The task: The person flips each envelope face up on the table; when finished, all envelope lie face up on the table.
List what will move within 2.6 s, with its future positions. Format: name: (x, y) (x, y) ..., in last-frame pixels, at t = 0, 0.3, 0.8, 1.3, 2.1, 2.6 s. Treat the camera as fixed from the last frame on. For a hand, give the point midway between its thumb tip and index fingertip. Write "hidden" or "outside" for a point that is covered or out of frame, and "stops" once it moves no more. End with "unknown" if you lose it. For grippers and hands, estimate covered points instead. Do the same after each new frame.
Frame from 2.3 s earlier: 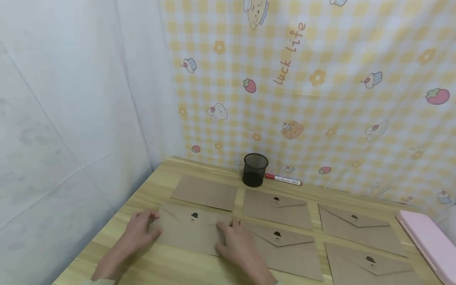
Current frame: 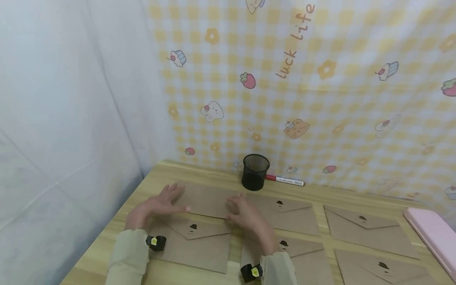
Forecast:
brown paper envelope: (204, 200) (205, 200) (205, 195) (202, 195) (205, 190) (207, 199)
left hand: (184, 198) (184, 203) (180, 198) (177, 189) (178, 180) (179, 194)
right hand: (225, 210) (222, 213) (224, 202) (220, 198) (231, 185) (228, 208)

